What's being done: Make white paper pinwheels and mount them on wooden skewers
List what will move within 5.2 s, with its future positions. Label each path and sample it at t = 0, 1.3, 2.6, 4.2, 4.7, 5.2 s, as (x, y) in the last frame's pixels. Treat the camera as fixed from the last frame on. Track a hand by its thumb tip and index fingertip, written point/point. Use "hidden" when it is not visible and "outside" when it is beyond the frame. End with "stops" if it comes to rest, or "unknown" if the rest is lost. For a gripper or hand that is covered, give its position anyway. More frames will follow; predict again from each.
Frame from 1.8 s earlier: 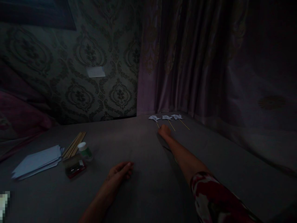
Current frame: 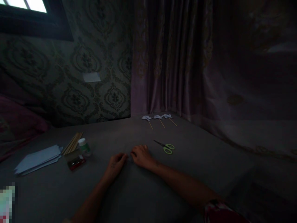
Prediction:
square sheet of white paper: hidden hidden hidden hidden (44, 157) (25, 148)
left hand: (129, 154)/(128, 161) (69, 150)/(59, 169) outside (54, 161)/(48, 159) (47, 158)/(46, 162) (18, 147)/(25, 142)

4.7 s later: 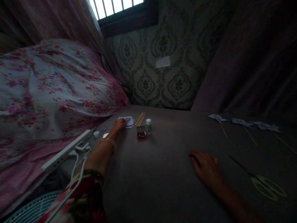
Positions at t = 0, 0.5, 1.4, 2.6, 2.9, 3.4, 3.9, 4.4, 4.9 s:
square sheet of white paper: (126, 120) (121, 111) (179, 123) (177, 132) (177, 130) (177, 129) (173, 123) (182, 116) (181, 118)
green-handled scissors: (258, 181) (258, 181) (258, 181) (258, 181) (256, 178) (242, 168) (193, 138) (195, 144) (192, 148)
left hand: (127, 121)/(126, 124) (119, 110)/(122, 107) (176, 129)/(176, 124) (180, 141)/(176, 141) (181, 140)/(176, 141) (183, 140)/(178, 141) (180, 134)/(174, 136) (190, 127)/(182, 128) (187, 130)/(181, 131)
right hand: (194, 158)/(189, 155) (194, 158)/(189, 155) (194, 156)/(188, 153) (247, 160)/(243, 161) (259, 184)/(264, 185) (240, 170)/(249, 178) (186, 140)/(189, 142) (187, 144)/(191, 150) (185, 148)/(189, 156)

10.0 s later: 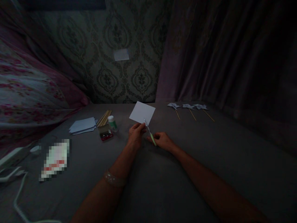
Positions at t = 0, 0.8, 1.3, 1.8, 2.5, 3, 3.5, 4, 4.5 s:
square sheet of white paper: (142, 113) (148, 117) (154, 122) (154, 117) (144, 113) (137, 111) (139, 112) stops
green-handled scissors: (151, 134) (171, 122) (169, 123) (169, 123) (162, 125) (151, 136) stops
right hand: (147, 138)/(153, 143) (165, 122)/(164, 126) (161, 126)/(162, 126) (161, 124)/(163, 125) (154, 128)/(158, 132) (147, 139)/(152, 143) stops

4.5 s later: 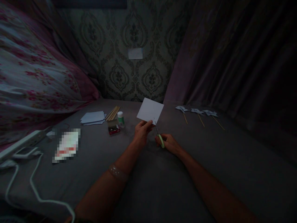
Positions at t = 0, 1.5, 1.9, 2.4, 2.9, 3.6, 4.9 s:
left hand: (154, 121)/(151, 122) (153, 121)/(150, 123) (155, 121)/(151, 125) (156, 122)/(154, 125) (156, 123)/(153, 122) (147, 116)/(144, 121) (152, 119)/(150, 123)

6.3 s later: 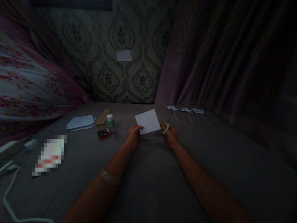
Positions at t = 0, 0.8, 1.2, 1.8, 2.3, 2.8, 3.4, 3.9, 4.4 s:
square sheet of white paper: (148, 122) (150, 127) (152, 121) (144, 116) (138, 113) stops
green-handled scissors: (168, 124) (165, 126) (168, 125) (162, 126) (150, 138) stops
left hand: (144, 127)/(143, 126) (144, 126)/(142, 124) (151, 128)/(149, 128) (147, 125)/(144, 128) (142, 121)/(139, 126) stops
right hand: (161, 124)/(161, 129) (157, 128)/(158, 129) (160, 125)/(161, 127) (155, 127)/(157, 132) (144, 141)/(149, 146) (145, 141)/(149, 147) (143, 141)/(150, 146) (144, 142)/(151, 147) (144, 141)/(153, 148)

